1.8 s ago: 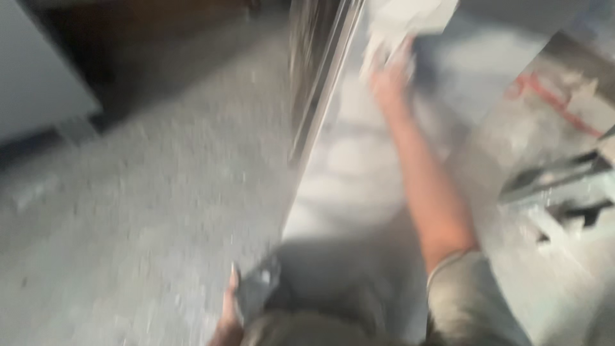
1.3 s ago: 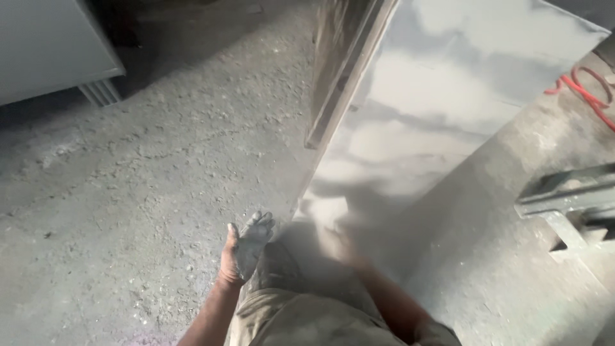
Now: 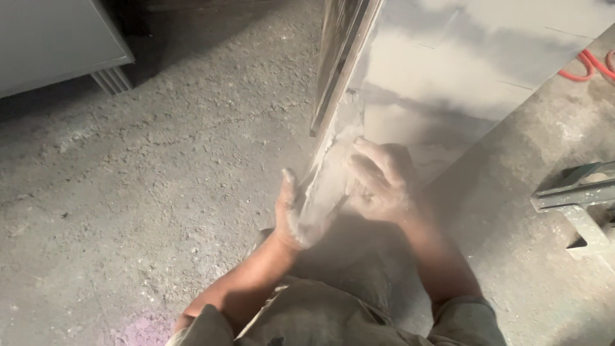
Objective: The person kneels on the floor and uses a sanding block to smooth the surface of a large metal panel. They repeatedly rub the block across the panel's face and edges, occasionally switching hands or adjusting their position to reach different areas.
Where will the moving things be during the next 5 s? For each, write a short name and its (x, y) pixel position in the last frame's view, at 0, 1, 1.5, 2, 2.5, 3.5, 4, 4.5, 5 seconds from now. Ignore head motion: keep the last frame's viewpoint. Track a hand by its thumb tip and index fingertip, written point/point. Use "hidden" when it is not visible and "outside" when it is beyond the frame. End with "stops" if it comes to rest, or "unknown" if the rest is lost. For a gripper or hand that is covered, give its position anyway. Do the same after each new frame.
wide T-shaped putty scraper: (336, 168) (338, 250) (400, 123) (455, 95) (472, 192) (316, 221) (341, 216) (321, 226) (453, 273)
left hand: (281, 170)/(329, 159) (333, 183)/(372, 194) (283, 201)/(324, 209) (310, 205)/(342, 216) (299, 211)/(325, 216) (228, 221)/(259, 213) (329, 203)/(333, 194) (323, 174)/(340, 175) (182, 250)/(177, 252)
right hand: (359, 188)/(352, 167) (363, 229)/(349, 216) (404, 153)/(395, 136) (458, 129)/(458, 110) (466, 218)/(474, 205) (313, 232)/(314, 218) (330, 237)/(327, 232) (327, 223)/(322, 221) (425, 282)/(420, 276)

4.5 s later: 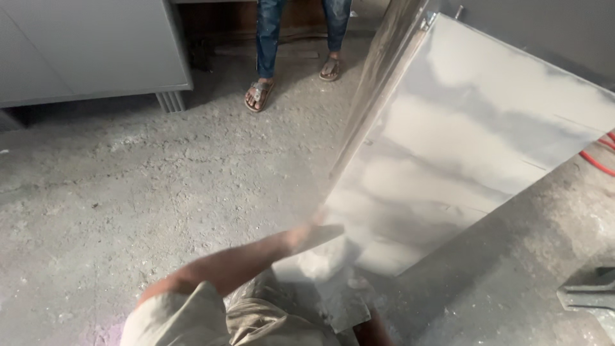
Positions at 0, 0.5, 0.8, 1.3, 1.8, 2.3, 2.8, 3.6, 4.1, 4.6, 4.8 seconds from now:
wide T-shaped putty scraper: (322, 269) outside outside outside outside (297, 205) (308, 102) (51, 42) outside hidden hidden
metal panel coated in streaky white putty: (452, 149) (452, 149) (452, 149) (452, 149) (452, 149) (452, 149) (481, 115) (382, 211) (114, 122) outside outside
left hand: (332, 215)/(349, 221) (185, 262)/(180, 264) (243, 289)/(233, 294) outside outside (287, 309)/(267, 312) (346, 189)/(332, 187) (63, 103)/(108, 133) outside unknown
right hand: (329, 267)/(324, 265) outside outside outside outside outside/(504, 326) (527, 36)/(529, 41) (459, 189)/(472, 195) (95, 34)/(155, 67) outside outside

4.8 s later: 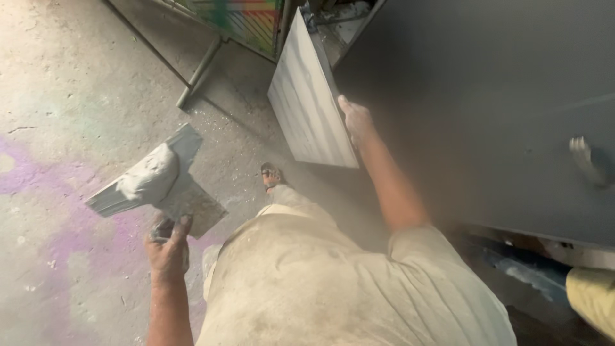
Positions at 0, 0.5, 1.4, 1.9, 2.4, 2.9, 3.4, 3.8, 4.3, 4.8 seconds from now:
wide T-shaped putty scraper: (160, 183) (156, 151) outside outside outside outside outside outside outside outside
metal panel coated in streaky white putty: (309, 101) (321, 91) hidden hidden hidden hidden hidden hidden hidden hidden
left hand: (186, 222)/(180, 206) (186, 188)/(180, 175) outside outside outside outside outside outside outside outside
right hand: (340, 96)/(336, 101) (356, 51)/(359, 69) (169, 225)/(166, 196) outside outside outside outside outside outside outside

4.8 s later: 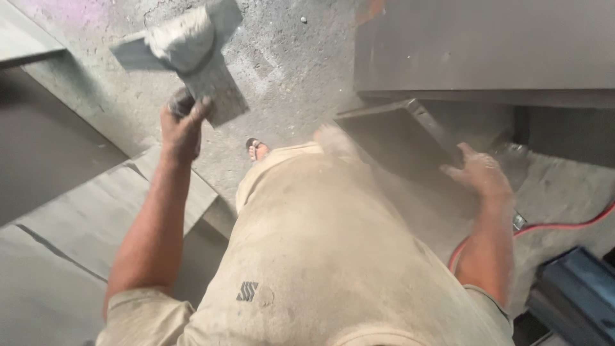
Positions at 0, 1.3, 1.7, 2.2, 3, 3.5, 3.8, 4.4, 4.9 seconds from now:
wide T-shaped putty scraper: (187, 50) outside outside outside outside (266, 33) (291, 70) (300, 67) (400, 94)
dark grey metal panel: (418, 161) (355, 15) (380, 17) (387, 18) stops
left hand: (207, 103)/(205, 90) outside outside outside outside (240, 8)/(246, 18) (267, 13)/(270, 21) (327, 17)/(348, 31) (276, 17)/(298, 21)
right hand: (443, 171)/(464, 144) (376, 26)/(412, 34) (411, 29)/(438, 28) outside (63, 5)/(62, 14) (233, 26)/(233, 32) (263, 46)/(263, 52) (286, 61)/(283, 63) (402, 88)/(398, 85)

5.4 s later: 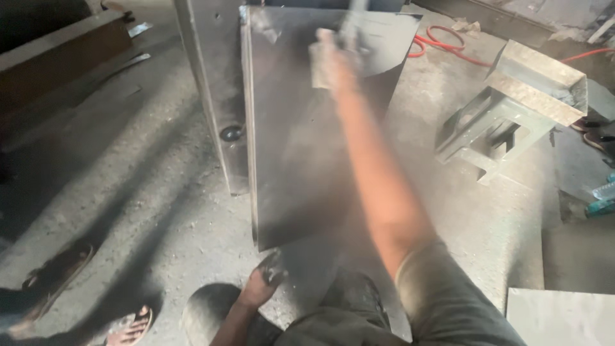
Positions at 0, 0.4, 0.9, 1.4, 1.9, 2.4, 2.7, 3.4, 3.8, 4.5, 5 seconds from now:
wide T-shaped putty scraper: (346, 48) (224, 40) (284, 208) (346, 236) (323, 239) (274, 49) (342, 49) (411, 82) (307, 218) (264, 47) (388, 46)
left hand: (288, 274)/(280, 249) (277, 279)/(268, 255) (223, 227)/(277, 203) (293, 173)/(323, 153) (312, 194)/(314, 183) (287, 184)/(291, 156) (288, 199)/(287, 167) (315, 183)/(294, 165) (273, 184)/(317, 171) (299, 218)/(278, 187) (289, 196)/(277, 162)
right hand: (317, 21)/(350, 18) outside (313, 222)/(289, 199) (356, 243)/(345, 230) (337, 248)/(323, 242) (294, 74)/(267, 61) (353, 74)/(338, 65) (418, 102)/(413, 88) (327, 234)/(312, 215) (284, 75)/(258, 65) (396, 80)/(383, 64)

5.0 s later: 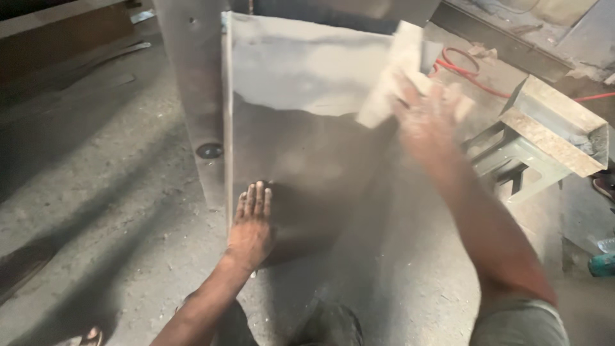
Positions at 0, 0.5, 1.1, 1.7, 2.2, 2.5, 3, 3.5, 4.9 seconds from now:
wide T-shaped putty scraper: (402, 79) (427, 163) (332, 246) (297, 284) (485, 59) (440, 71) (148, 249) (298, 269) (422, 155)
left hand: (274, 227)/(265, 189) (290, 225)/(280, 198) (236, 200)/(288, 184) (225, 198)/(279, 179) (188, 256)/(247, 233) (106, 306)/(176, 264) (46, 270)/(102, 228) (233, 247)/(261, 232) (246, 267)/(278, 255)
right hand: (406, 116)/(394, 98) (427, 188)/(436, 159) (346, 273)/(332, 234) (318, 284)/(306, 264) (472, 38)/(461, 36) (415, 61)/(405, 52) (182, 280)/(175, 268) (297, 301)/(288, 288) (422, 171)/(420, 159)

